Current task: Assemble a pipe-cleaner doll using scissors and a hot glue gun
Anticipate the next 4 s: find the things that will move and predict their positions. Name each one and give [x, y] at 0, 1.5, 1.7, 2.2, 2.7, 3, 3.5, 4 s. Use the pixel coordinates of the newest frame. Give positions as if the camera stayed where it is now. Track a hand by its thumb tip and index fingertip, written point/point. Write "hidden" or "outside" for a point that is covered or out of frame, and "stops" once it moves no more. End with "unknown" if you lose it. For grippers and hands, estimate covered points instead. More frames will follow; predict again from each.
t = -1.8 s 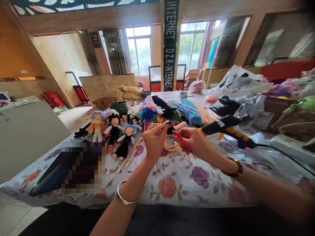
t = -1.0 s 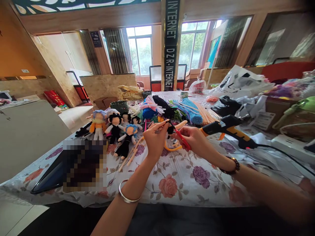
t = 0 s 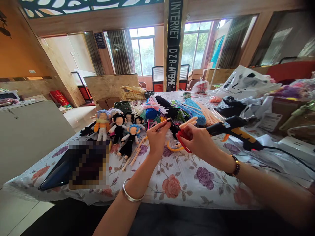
red-handled scissors: [181, 136] [181, 136] [181, 135] [182, 135] [193, 127] [199, 124] [203, 141] [209, 136]
white-haired pipe-cleaner doll with black top: [174, 130] [174, 129] [174, 129] [174, 130] [174, 131] [173, 128] [167, 123] [170, 125]
left hand: [171, 122]/[168, 120] [171, 124]/[172, 122] [169, 122]/[168, 120] [171, 123]/[169, 120] [172, 123]/[169, 120] [169, 121]/[167, 118] [165, 123]/[169, 124] [165, 120]/[165, 118]
right hand: [179, 135]/[182, 135] [180, 137]/[184, 137] [179, 136]/[183, 136] [178, 134]/[184, 136] [186, 127]/[192, 126] [192, 129]/[193, 126] [202, 147]/[207, 143] [208, 141]/[208, 135]

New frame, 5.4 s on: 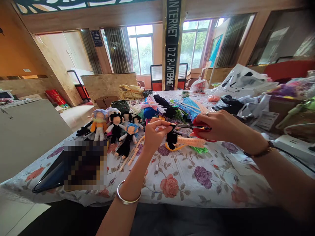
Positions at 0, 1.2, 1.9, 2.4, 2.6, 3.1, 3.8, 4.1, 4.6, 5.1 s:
red-handled scissors: [196, 128] [195, 130] [195, 131] [196, 130] [196, 131] [193, 125] [185, 129] stops
white-haired pipe-cleaner doll with black top: [172, 138] [172, 140] [171, 142] [171, 142] [171, 142] [174, 133] [174, 128] stops
left hand: [173, 128]/[173, 126] [173, 129]/[174, 127] [173, 130]/[174, 128] [173, 131]/[175, 129] [173, 131]/[175, 128] [171, 123]/[171, 120] [170, 123]/[168, 120] stops
right hand: [197, 127]/[198, 126] [197, 130]/[199, 131] [197, 130]/[200, 133] [197, 132]/[199, 130] [197, 131]/[199, 130] [189, 127]/[196, 125] [183, 130]/[189, 128] stops

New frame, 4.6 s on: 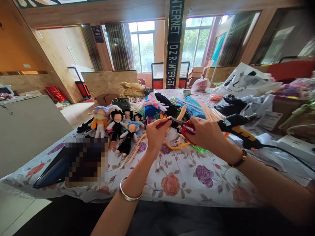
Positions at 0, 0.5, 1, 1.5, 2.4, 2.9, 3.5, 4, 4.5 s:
red-handled scissors: [186, 128] [185, 128] [185, 127] [188, 129] [191, 136] [193, 139] [193, 141] [191, 141] [191, 140]
white-haired pipe-cleaner doll with black top: [176, 125] [176, 125] [176, 125] [165, 135] stops
left hand: [172, 121]/[170, 118] [172, 121]/[169, 118] [172, 122]/[170, 118] [161, 129]/[162, 127] [177, 126]/[175, 128] [179, 126]/[180, 130] [175, 122]/[177, 128] [181, 125]/[180, 132] [173, 123]/[172, 129]
right hand: [185, 128]/[190, 127] [184, 129]/[189, 127] [182, 128]/[190, 129] [179, 130]/[187, 133] [189, 136]/[193, 144] [202, 127]/[195, 146] [202, 125]/[194, 159] [192, 126]/[194, 158] [200, 129]/[188, 152]

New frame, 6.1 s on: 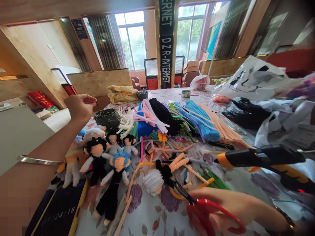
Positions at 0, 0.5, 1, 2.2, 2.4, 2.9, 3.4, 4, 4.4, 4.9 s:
red-handled scissors: [198, 207] hidden hidden [224, 169] [236, 168] [259, 169] [255, 169] [233, 181] [227, 183] [244, 177]
white-haired pipe-cleaner doll with black top: [165, 174] [165, 174] [165, 174] [166, 162] [176, 160] [194, 170] [203, 184] [200, 202] [198, 202] [206, 198]

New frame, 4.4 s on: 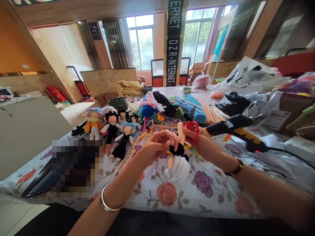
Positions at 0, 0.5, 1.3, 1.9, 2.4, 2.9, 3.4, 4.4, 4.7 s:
red-handled scissors: [192, 127] [200, 120] [213, 113] [188, 137] [187, 138] [187, 138] [187, 139] stops
white-haired pipe-cleaner doll with black top: [178, 150] [184, 147] [181, 133] [165, 122] stops
left hand: [173, 145]/[170, 147] [177, 140]/[184, 144] [179, 140]/[177, 134] [169, 133]/[166, 127] [168, 133]/[169, 129] stops
right hand: [183, 128]/[185, 133] [190, 120]/[197, 129] [199, 114]/[205, 116] [185, 137]/[192, 136] [186, 138]/[190, 134] [186, 137]/[190, 134] [186, 138]/[192, 136] [186, 139]/[190, 138] [185, 139]/[190, 138]

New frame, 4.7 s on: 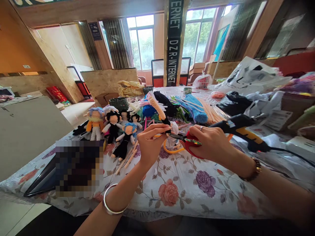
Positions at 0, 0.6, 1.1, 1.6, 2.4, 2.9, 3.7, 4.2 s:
red-handled scissors: [188, 140] [188, 140] [187, 141] [187, 140] [192, 132] [194, 133] [209, 113] [158, 97]
white-haired pipe-cleaner doll with black top: [166, 122] [166, 122] [166, 123] [165, 122] [165, 125] [166, 125] [168, 134] [170, 145]
left hand: [170, 132]/[171, 128] [171, 132]/[172, 128] [171, 133]/[172, 128] [169, 133]/[171, 128] [176, 135]/[178, 136] [176, 135]/[180, 135] [163, 127]/[159, 123] [166, 133]/[165, 135]
right hand: [187, 138]/[192, 138] [187, 139]/[193, 138] [185, 140]/[192, 139] [187, 139]/[191, 139] [180, 143]/[187, 135] [180, 139]/[190, 134] [192, 115]/[203, 114] [146, 100]/[155, 97]

